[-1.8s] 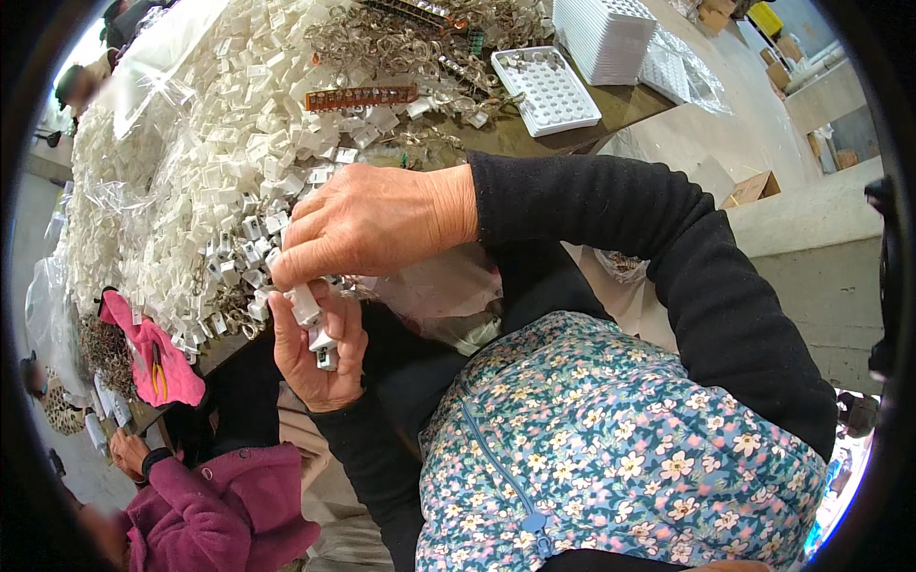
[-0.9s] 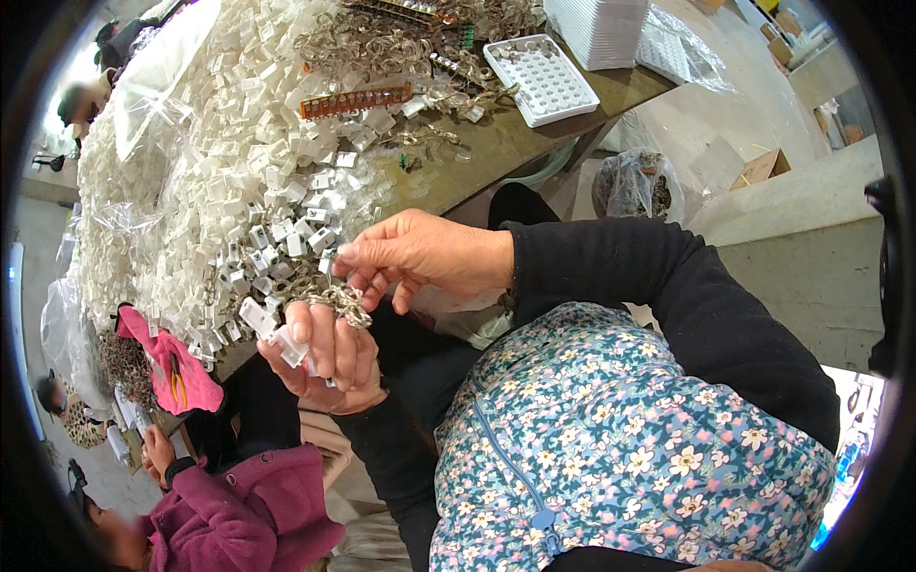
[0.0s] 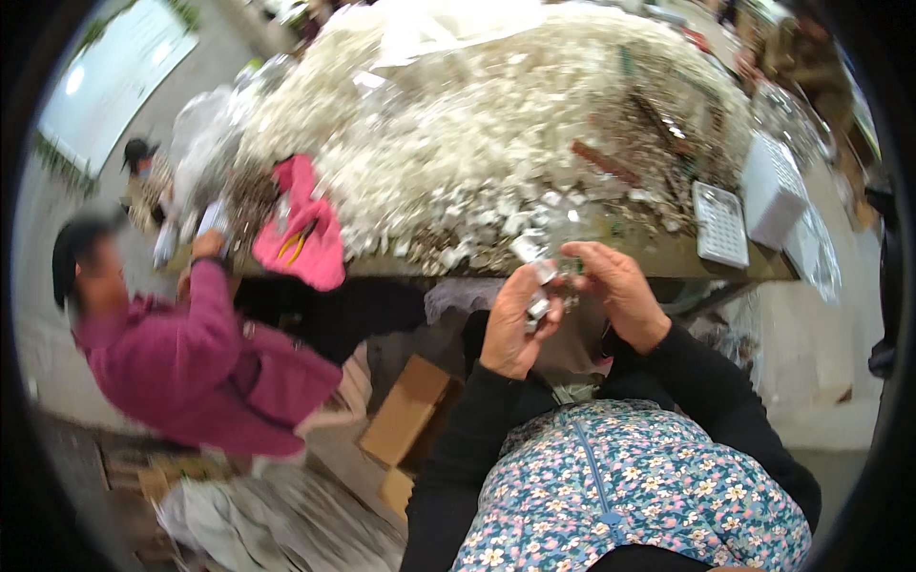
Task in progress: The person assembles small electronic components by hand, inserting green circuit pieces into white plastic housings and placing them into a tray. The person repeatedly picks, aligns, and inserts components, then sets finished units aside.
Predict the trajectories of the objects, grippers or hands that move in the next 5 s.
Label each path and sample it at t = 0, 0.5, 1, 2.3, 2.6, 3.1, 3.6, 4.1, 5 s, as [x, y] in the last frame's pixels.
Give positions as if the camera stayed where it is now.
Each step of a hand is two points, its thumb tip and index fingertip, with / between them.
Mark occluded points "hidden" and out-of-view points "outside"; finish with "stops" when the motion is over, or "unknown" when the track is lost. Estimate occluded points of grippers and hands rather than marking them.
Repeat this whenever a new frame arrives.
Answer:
white hinged plastic housing: [535, 260] [525, 282] [527, 284] [532, 279] [533, 280] [523, 291] [538, 288] [541, 293] [528, 293]
small green circuit board: [570, 265] [560, 278] [550, 292] [559, 280] [559, 281] [556, 287] [557, 287] hidden hidden
bunch of white housings with metal key clasps: [537, 310] [522, 328] [528, 336] [535, 329] [534, 331] [538, 328] [545, 325] [545, 330] [525, 342]
left hand: [525, 268]/[551, 264] [509, 286]/[529, 286] [524, 294]/[534, 300] [531, 290]/[540, 287] [537, 292]/[547, 287] [544, 295]/[547, 291] [550, 293]/[557, 284] [554, 297]/[560, 295] [532, 297]/[546, 312]
right hand: [588, 249]/[564, 251] [554, 288]/[553, 270] [557, 306]/[558, 292] [570, 275]/[563, 285] [572, 276]/[562, 288] [564, 293]/[559, 287] [566, 290]/[562, 283] [570, 290]/[565, 289] [550, 304]/[547, 310]

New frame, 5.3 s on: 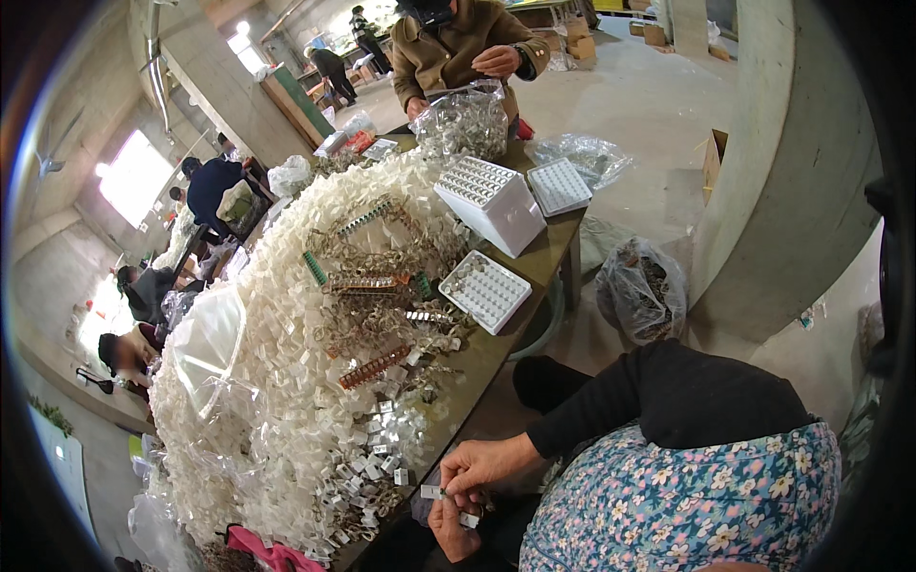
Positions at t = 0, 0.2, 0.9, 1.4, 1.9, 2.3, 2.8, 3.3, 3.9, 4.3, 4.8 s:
small green circuit board: hidden hidden [440, 482] [439, 484] [439, 485] [438, 484] [441, 486] [441, 489] [430, 500] [433, 499] [442, 497]
left hand: [441, 496]/[457, 488] [437, 493]/[451, 481] [438, 490]/[451, 482] [438, 493]/[447, 485] [440, 496]/[447, 486] [443, 494]/[449, 486] [451, 491]/[453, 487] [446, 487]/[454, 477] [406, 503]/[440, 490] [409, 504]/[443, 494] [415, 497]/[455, 490]

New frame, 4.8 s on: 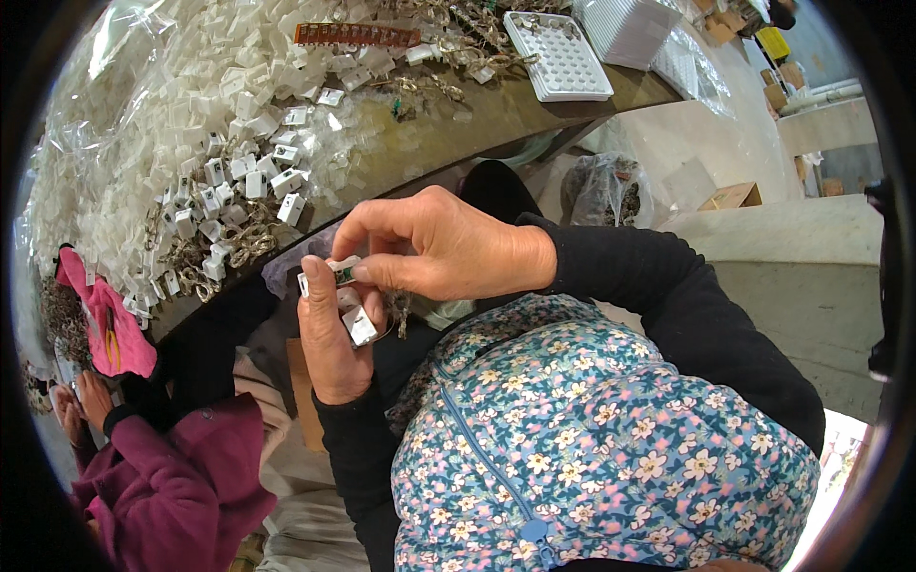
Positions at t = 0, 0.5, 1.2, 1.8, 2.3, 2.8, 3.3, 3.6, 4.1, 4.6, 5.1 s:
white hinged plastic housing: [326, 276] [331, 261] [339, 259] [343, 256] [342, 251] [346, 257] [354, 261] [411, 282] [392, 279] [330, 266] [253, 271]
small green circuit board: [343, 275] [347, 269] [348, 250] [355, 250] [354, 248] [359, 261] [368, 258] [421, 282] [404, 277] [349, 273] [310, 232]
bunch of white housings with metal key clasps: [359, 325] [363, 333] [373, 319] [380, 326] [381, 324] [384, 329] [399, 322] [389, 324] [374, 327] [361, 329] [314, 308]
left hand: [300, 256]/[360, 270] [353, 279]/[366, 255] [353, 271]/[363, 259] [356, 270]/[369, 258] [351, 267]/[367, 253] [358, 274]/[373, 273] [363, 272]/[378, 274] [413, 283]/[427, 289] [391, 285]/[408, 291] [319, 280]/[350, 274] [245, 286]/[274, 280]
right hand: [368, 269]/[357, 260] [363, 262]/[364, 268] [361, 240]/[365, 250] [369, 239]/[372, 250] [368, 237]/[368, 249] [373, 255]/[377, 260] [385, 247]/[384, 258] [423, 274]/[430, 286] [416, 269]/[414, 285] [353, 264]/[356, 276] [327, 232]/[320, 252]

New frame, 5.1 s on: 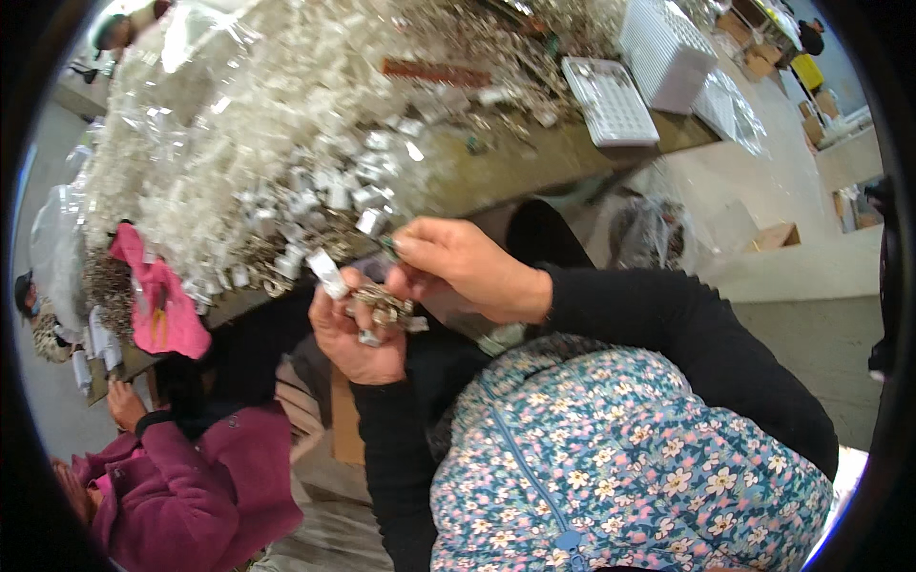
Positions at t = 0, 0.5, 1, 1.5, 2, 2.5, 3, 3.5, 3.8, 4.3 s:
white hinged plastic housing: [328, 273] [354, 265] [353, 276] [353, 276] [354, 283] [366, 274] [385, 264] [394, 275] stops
small green circuit board: [388, 245] [374, 280] [390, 292] [396, 277] [408, 273] [408, 269] [399, 275] [411, 284] [422, 275] [420, 271]
bunch of white housings with metal key clasps: [381, 315] [405, 313] [389, 336] [400, 336] [403, 343] [413, 342] [429, 338] [436, 346] [436, 350] [440, 342]
left hand: [318, 286]/[347, 284] [348, 280]/[370, 274] [346, 295]/[374, 294] [355, 294]/[379, 266] [354, 300]/[376, 264] [365, 293]/[394, 263] [383, 288]/[413, 288] [406, 298]/[411, 292] [401, 299]/[420, 292] [406, 293]/[423, 290]
right hand: [404, 245]/[394, 263] [395, 276]/[389, 278] [406, 290]/[395, 289] [414, 273]/[407, 278] [416, 264]/[410, 273] [421, 260]/[413, 273] [414, 270]/[411, 279] [424, 278]/[419, 287] [437, 270]/[428, 284] [436, 267]/[427, 278]

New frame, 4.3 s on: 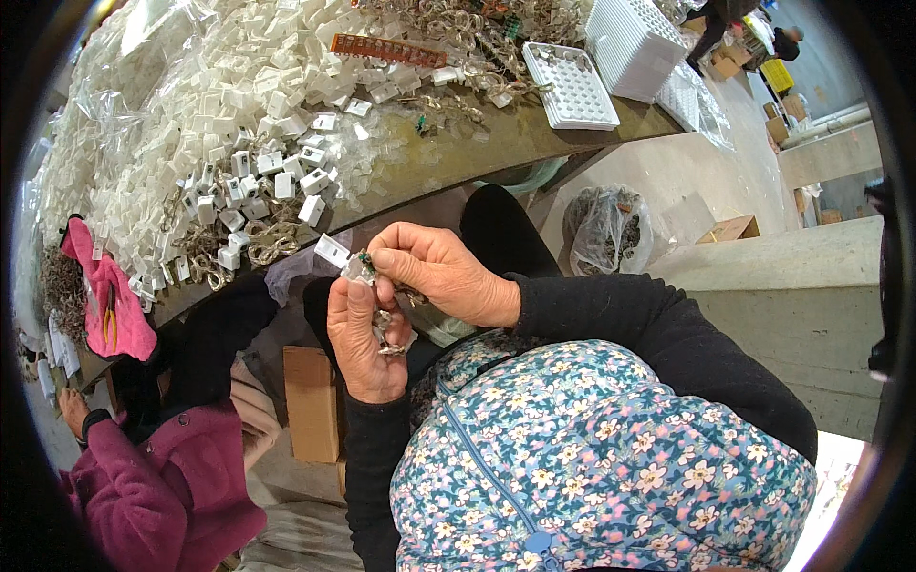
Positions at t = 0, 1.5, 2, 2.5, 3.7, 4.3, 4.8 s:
white hinged plastic housing: [345, 262] [376, 290] [384, 291] [383, 250] [334, 288] stops
small green circuit board: [365, 259] [391, 292] [393, 295] hidden hidden hidden hidden
bunch of white housings with metal key clasps: [388, 335] [394, 353] [402, 353] [417, 303] [376, 346] [383, 345] [385, 347]
left hand: [350, 283]/[368, 280] [378, 299]/[388, 297] [387, 302]/[388, 303] [401, 267]/[404, 258] [325, 286]/[357, 292] stops
right hand: [381, 255]/[372, 267] [405, 290]/[404, 295] [407, 294]/[407, 296] [409, 255]/[411, 257] [383, 299]/[387, 286] [376, 307]/[382, 300] [371, 296]/[373, 280]

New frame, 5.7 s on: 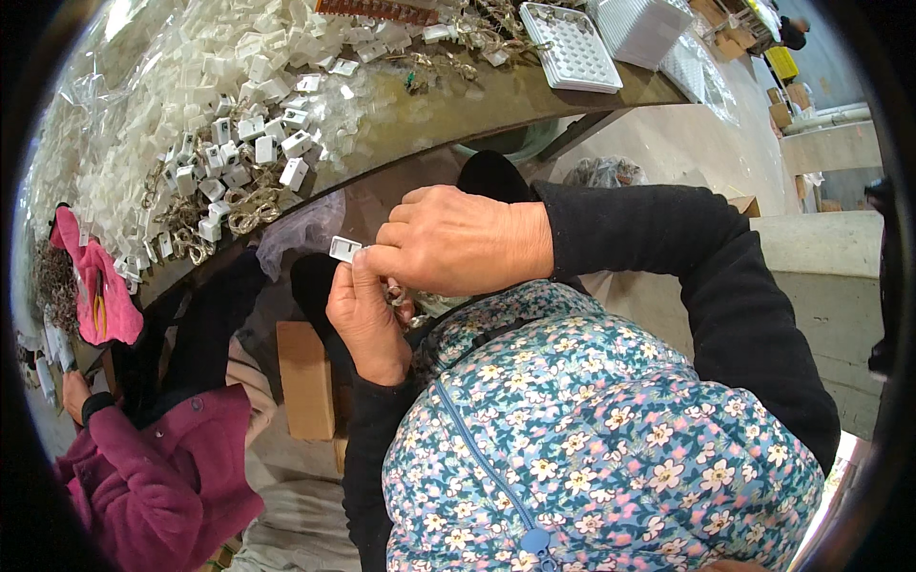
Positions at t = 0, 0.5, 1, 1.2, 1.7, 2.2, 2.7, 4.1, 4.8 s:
white hinged plastic housing: [349, 252] [336, 245] [323, 264] [313, 265] [302, 272] [303, 271] [293, 279] [309, 263] [378, 243]
bunch of white housings with metal key clasps: [402, 307] [383, 311] [358, 327] [348, 329] [355, 335] [355, 333] [355, 337] [349, 327] hidden
left hand: [353, 250]/[378, 262] [330, 246]/[355, 260] [316, 262]/[337, 247] [298, 265]/[324, 249] [298, 267]/[313, 248] [297, 264]/[311, 250] [296, 271]/[304, 254] [302, 261]/[322, 234] [387, 248]/[403, 246]
right hand: [397, 278]/[390, 258] [380, 277]/[385, 264] [376, 271]/[377, 266] [366, 276]/[368, 269] [360, 266]/[358, 253] [352, 272]/[356, 264] [351, 277]/[351, 267] [369, 272]/[351, 248] [426, 269]/[413, 254]

